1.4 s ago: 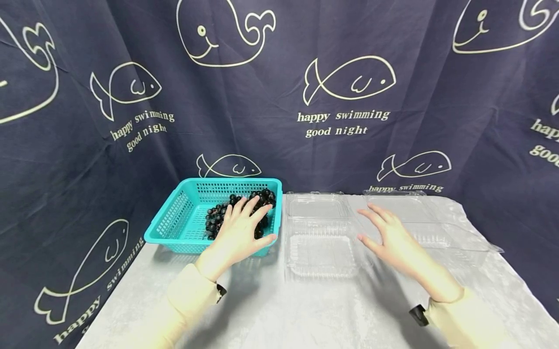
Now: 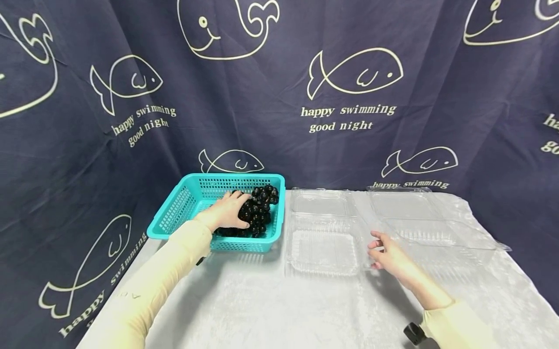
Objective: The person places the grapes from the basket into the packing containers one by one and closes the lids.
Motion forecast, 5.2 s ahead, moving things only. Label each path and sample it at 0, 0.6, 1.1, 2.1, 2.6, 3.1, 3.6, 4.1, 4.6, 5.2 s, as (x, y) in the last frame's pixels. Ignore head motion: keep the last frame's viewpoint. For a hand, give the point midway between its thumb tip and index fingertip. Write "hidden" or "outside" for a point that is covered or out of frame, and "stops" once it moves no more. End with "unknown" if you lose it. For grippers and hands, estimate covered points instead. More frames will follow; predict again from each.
large bunch of black grapes: (258, 210) (258, 210) (258, 210) (257, 209) (257, 208) (256, 207) (253, 202) (253, 199) (253, 196) (253, 192)
left hand: (256, 211) (262, 219) (260, 221) (265, 223) (266, 222) (260, 219) (254, 214) (253, 209) (252, 199) (251, 190)

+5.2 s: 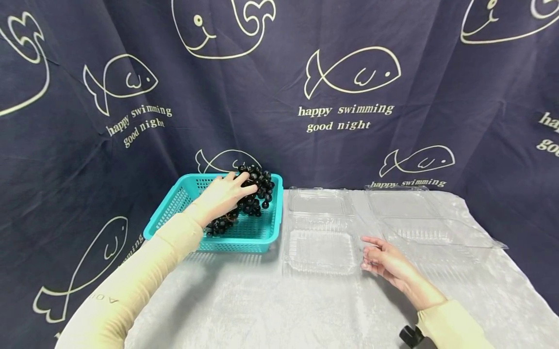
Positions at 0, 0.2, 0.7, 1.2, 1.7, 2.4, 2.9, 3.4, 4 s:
large bunch of black grapes: (250, 194) (251, 192) (260, 187) (270, 182) (286, 180) (304, 186) (316, 199) (322, 209) (322, 219)
left hand: (249, 191) (250, 188) (259, 186) (270, 186) (282, 183) (303, 193) (314, 202) (322, 214) (325, 224)

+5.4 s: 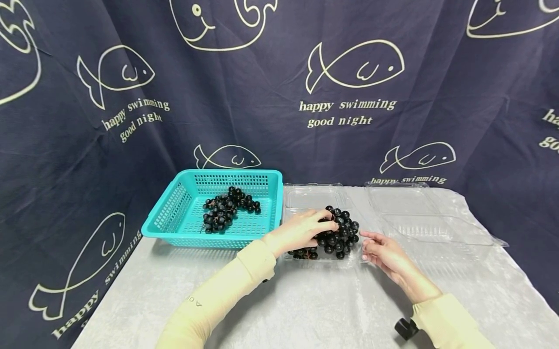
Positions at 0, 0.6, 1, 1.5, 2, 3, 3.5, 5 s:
left hand: (334, 239) (331, 236) (331, 236) (331, 234) (330, 235) (321, 232) (315, 234) (299, 255)

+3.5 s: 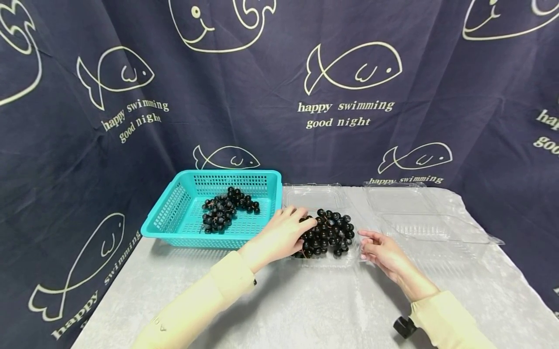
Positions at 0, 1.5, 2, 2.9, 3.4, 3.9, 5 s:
left hand: (314, 234) (298, 254) (293, 261) (289, 262) (292, 254) stops

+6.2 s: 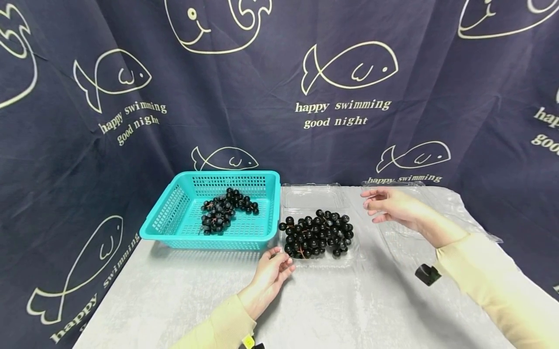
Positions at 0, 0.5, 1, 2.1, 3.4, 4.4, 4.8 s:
right hand: (369, 201) (360, 183) (357, 175) (354, 174) (353, 201) (350, 200) (351, 197)

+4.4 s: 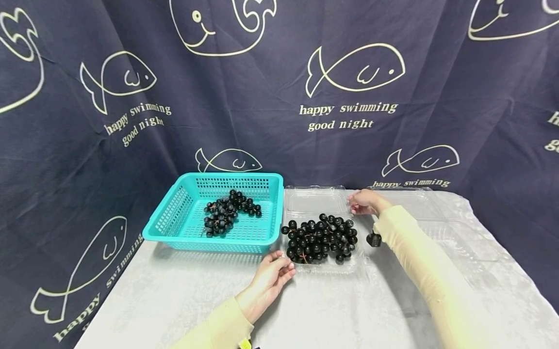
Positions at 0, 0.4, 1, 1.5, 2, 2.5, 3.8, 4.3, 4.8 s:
clear plastic clamshell container: (321, 231) (320, 228) (322, 225) stops
right hand: (354, 204) (355, 200) (360, 196) (361, 194) (361, 191) (361, 182) (363, 164) (365, 166) (367, 168)

